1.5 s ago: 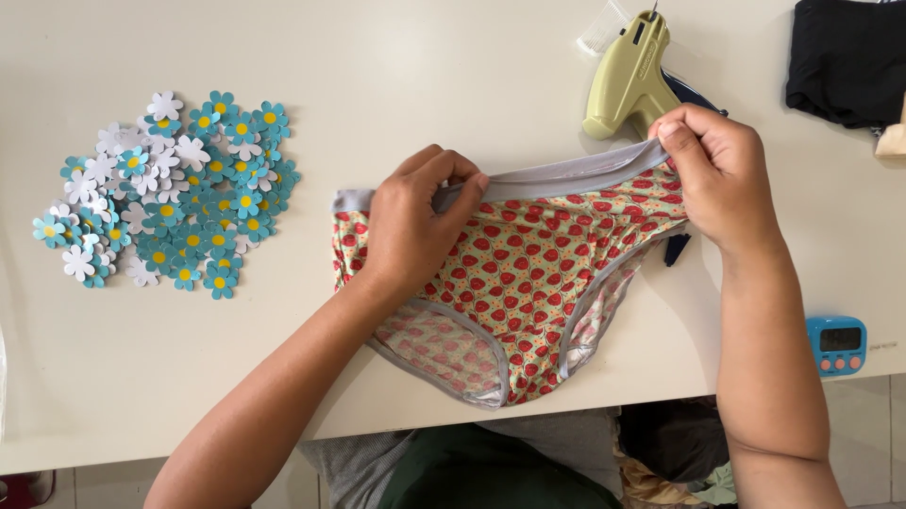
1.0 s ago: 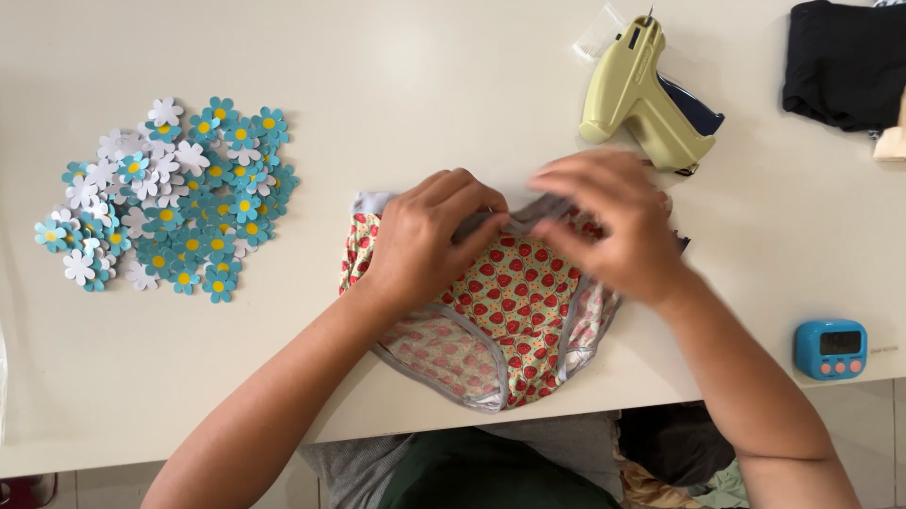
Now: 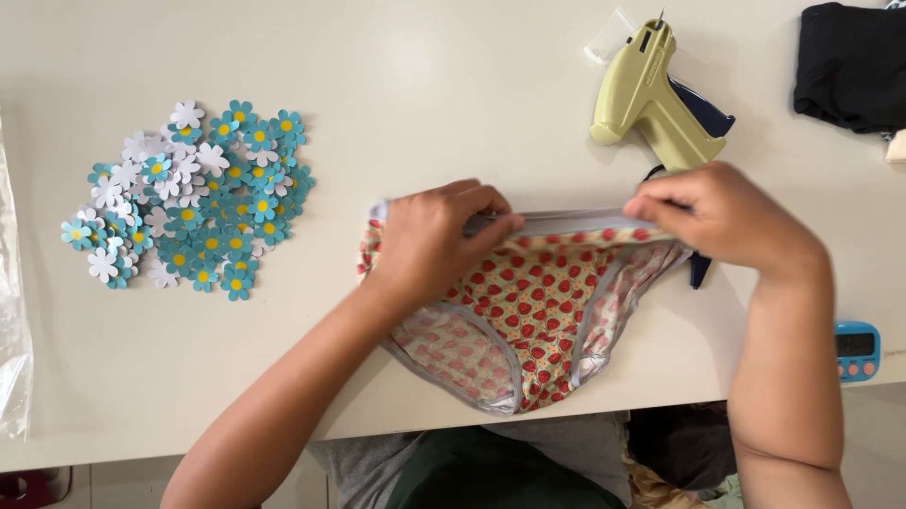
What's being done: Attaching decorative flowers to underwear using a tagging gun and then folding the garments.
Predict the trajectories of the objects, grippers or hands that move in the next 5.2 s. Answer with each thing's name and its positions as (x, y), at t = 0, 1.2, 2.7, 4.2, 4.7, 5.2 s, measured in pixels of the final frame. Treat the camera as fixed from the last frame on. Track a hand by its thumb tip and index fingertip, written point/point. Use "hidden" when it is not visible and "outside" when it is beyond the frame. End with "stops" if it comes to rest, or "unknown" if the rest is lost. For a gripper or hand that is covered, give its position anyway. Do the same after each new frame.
strawberry-print underwear: (531, 294) (437, 320) (437, 320) (520, 338) (519, 361) (506, 369)
olive-green tagging gun: (654, 99) hidden (451, 236) (537, 241) (508, 258) (523, 278)
blue paper flower with white back: hidden hidden (413, 203) (474, 191) (451, 213) (471, 233)
left hand: (514, 219)/(498, 220) (215, 173)/(195, 144) (400, 205)/(401, 199) (414, 228)/(417, 213) (454, 274)/(432, 262) (425, 254)/(425, 254)

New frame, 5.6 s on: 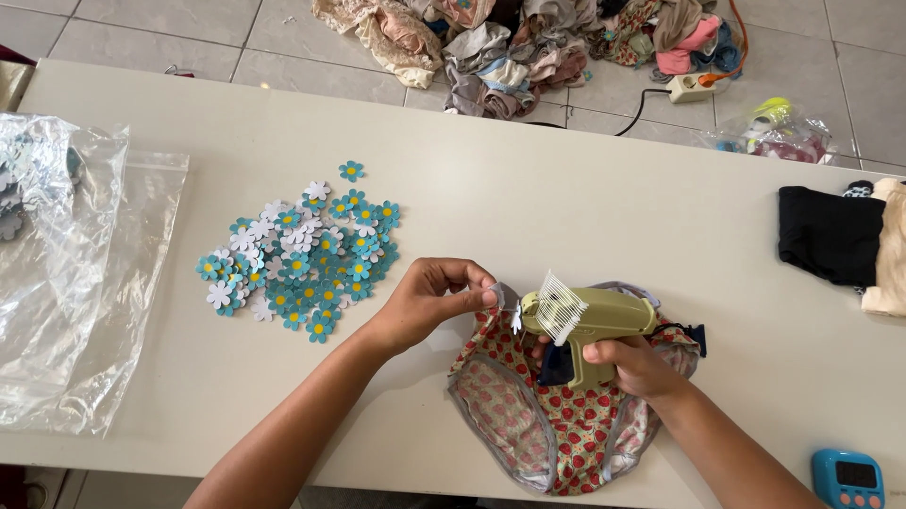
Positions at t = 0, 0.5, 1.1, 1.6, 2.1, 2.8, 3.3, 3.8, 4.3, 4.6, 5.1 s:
strawberry-print underwear: (569, 396) (568, 395) (570, 397) (566, 396) (558, 384) (557, 380) (559, 388) (558, 388) (553, 403) (548, 402) (546, 399)
olive-green tagging gun: (589, 325) (586, 323) (576, 322) (580, 320) (591, 306) (595, 302) (578, 321) (574, 322) (563, 334) (560, 340) (563, 343)
blue paper flower with white back: (518, 318) (516, 309) (505, 292) (509, 286) (527, 280) (536, 272) (509, 301) (506, 301) hidden hidden hidden
left hand: (501, 301)/(502, 301) (500, 296)/(499, 296) (491, 280)/(486, 279) (463, 264)/(465, 267) (466, 291)/(463, 261) (474, 281)/(491, 282) (488, 307)/(506, 276) (490, 311)/(508, 280) (488, 306)/(509, 281) (492, 310)/(512, 284) (491, 321)/(485, 248)
right hand: (579, 357)/(553, 316) (570, 358)/(551, 314) (573, 349)/(557, 317) (572, 343)/(556, 311) (592, 327)/(569, 293) (600, 325)/(568, 290) (575, 348)/(556, 305) (571, 347)/(557, 317) (554, 376)/(546, 356) (549, 381)/(539, 361) (547, 369)/(536, 346)

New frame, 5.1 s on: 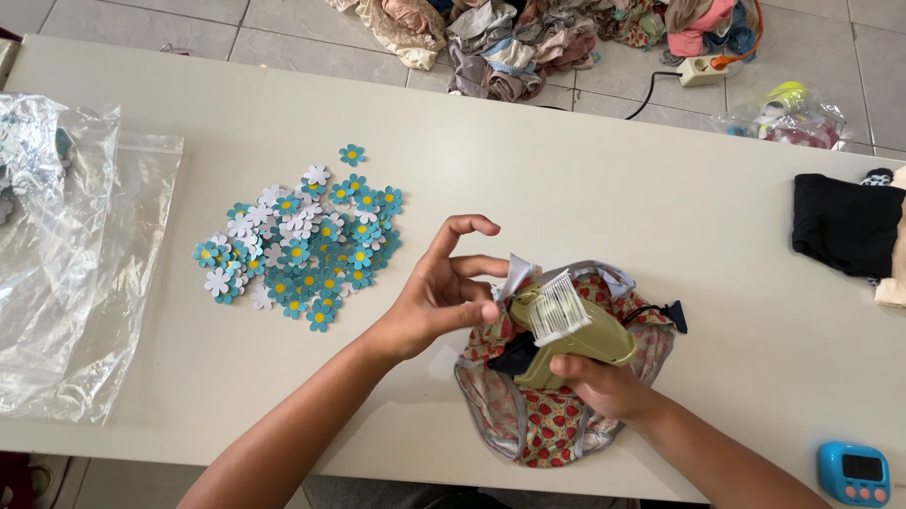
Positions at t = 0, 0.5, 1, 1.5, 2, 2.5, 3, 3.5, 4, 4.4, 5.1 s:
strawberry-print underwear: (552, 393) (552, 397) (552, 402) (547, 406) (545, 403) (547, 397) (542, 378) (548, 347) (548, 347) (549, 354) (545, 345)
olive-green tagging gun: (569, 335) (571, 336) (569, 328) (576, 331) (577, 336) (567, 314) (583, 309) (705, 242) (709, 235) (731, 244) (731, 244)
blue paper flower with white back: hidden hidden hidden hidden hidden hidden hidden (461, 260) (441, 273) (436, 289) hidden
left hand: (497, 313)/(491, 238) (509, 307)/(499, 249) (514, 308)/(518, 281) (519, 327)/(534, 282) (520, 335)/(538, 292) (493, 279)/(496, 258) (463, 255)/(469, 247) (447, 252)/(449, 201) (429, 259)/(448, 195) (426, 257)/(456, 199) (423, 266)/(445, 201)
right hand: (553, 361)/(542, 338) (558, 363)/(537, 332) (556, 356)/(517, 331) (552, 362)/(534, 327) (562, 356)/(539, 359) (568, 323)/(518, 328) (576, 311)/(538, 312) (698, 277)/(716, 228) (699, 268)/(727, 227) (685, 257)/(712, 243) (640, 296)/(634, 279)

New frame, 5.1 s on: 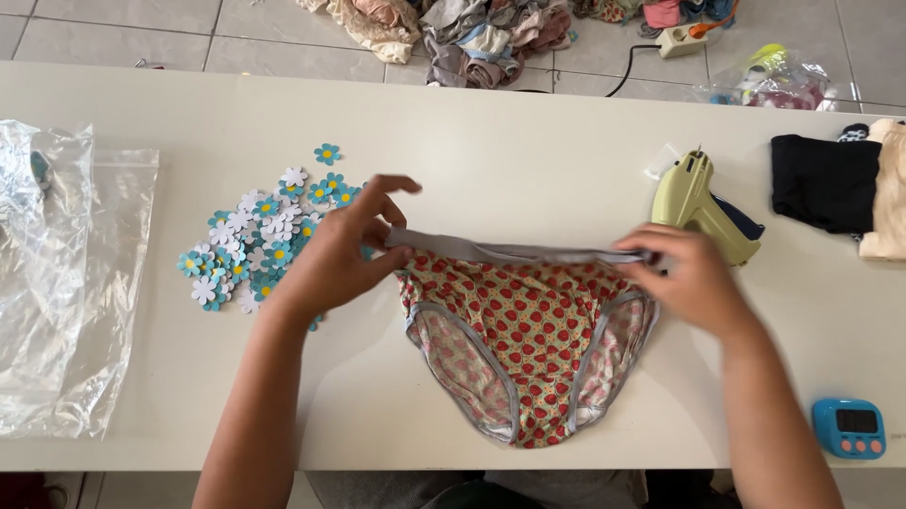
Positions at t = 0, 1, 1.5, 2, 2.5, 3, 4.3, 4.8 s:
strawberry-print underwear: (529, 325) (536, 308) (534, 296) (525, 269) (526, 251) (531, 249) (487, 280) (493, 277)
left hand: (401, 257)/(416, 190) (455, 265)/(463, 265) (466, 294)/(458, 289) (481, 279)/(486, 287) (438, 250)/(475, 217) (474, 277)/(470, 190) (463, 279)/(456, 274) (452, 327)/(478, 270)
right hand: (622, 270)/(615, 253) (567, 404)/(561, 411) (563, 316)/(568, 287) (513, 387)/(505, 353) (573, 278)/(569, 269) (527, 328)/(531, 317) (479, 286)/(493, 257) (496, 322)/(494, 298)

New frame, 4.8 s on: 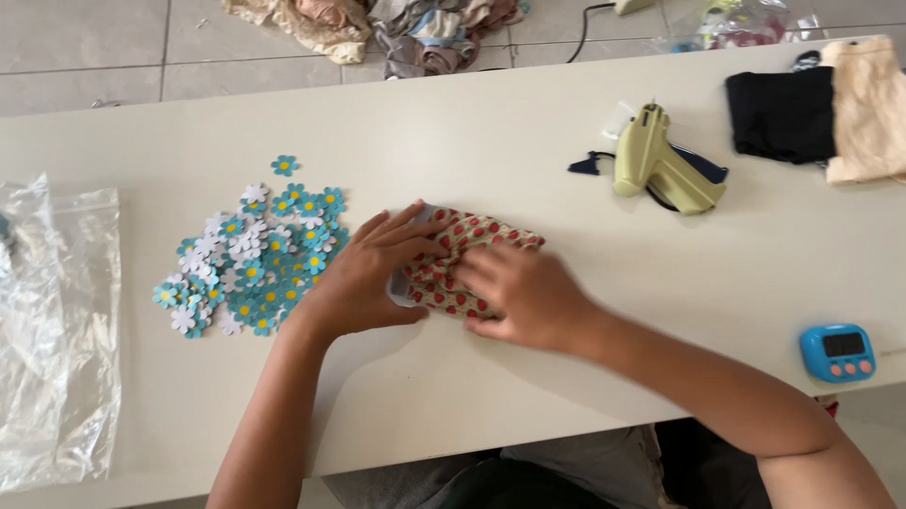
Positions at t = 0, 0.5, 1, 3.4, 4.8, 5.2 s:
strawberry-print underwear: (460, 259) (472, 309) (531, 311) hidden (767, 104) (767, 104)
dark grey underwear: hidden hidden hidden (897, 496) (525, 284) (511, 304)
left hand: (427, 314)/(444, 254) (428, 258)/(457, 248) (450, 287)/(463, 234) (404, 243)/(421, 215) (386, 224)/(381, 188) (484, 289)/(441, 234)
right hand: (470, 302)/(464, 279) (494, 280)/(480, 279) (557, 290)/(542, 274) (904, 456)/(879, 425) (547, 248)/(550, 242) (556, 287)/(542, 269)

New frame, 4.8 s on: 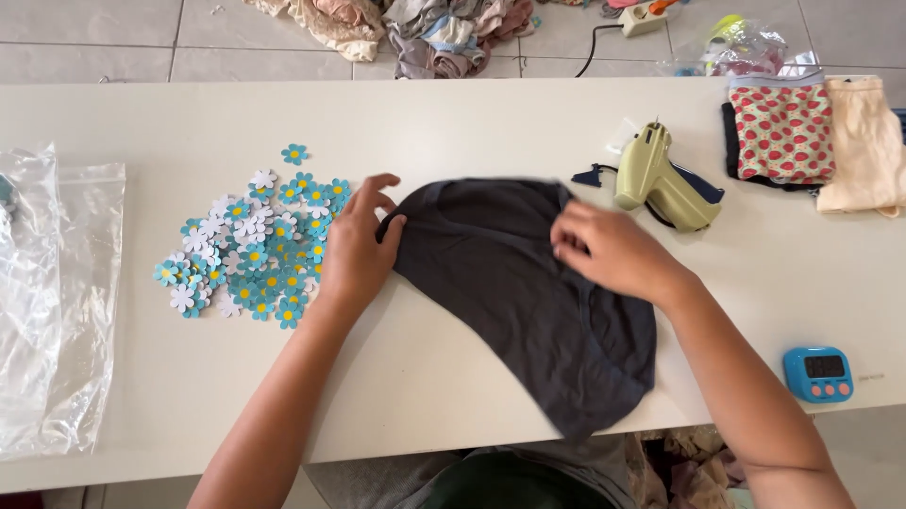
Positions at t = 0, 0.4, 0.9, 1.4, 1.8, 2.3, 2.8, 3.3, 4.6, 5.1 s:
dark grey underwear: (531, 290) (516, 311) (516, 299) (510, 312) (510, 323) (515, 321) (509, 218) (522, 215) (546, 218) (539, 215)
left hand: (396, 221)/(394, 184) (489, 292)/(451, 234) (469, 300)/(458, 219) (455, 262)/(457, 211) (436, 245)/(421, 223) (440, 258)/(408, 186) (402, 236)/(392, 230) (400, 280)/(391, 278) (460, 280)/(442, 273) (328, 266)/(306, 257)
right hand: (554, 255)/(557, 251) (561, 295)/(548, 276) (595, 288)/(595, 286) (504, 376)/(495, 374) (449, 199)/(449, 188) (463, 186)/(469, 181) (483, 239)/(483, 225) (437, 265)/(424, 240) (637, 167)/(638, 115) (659, 208)/(682, 158)

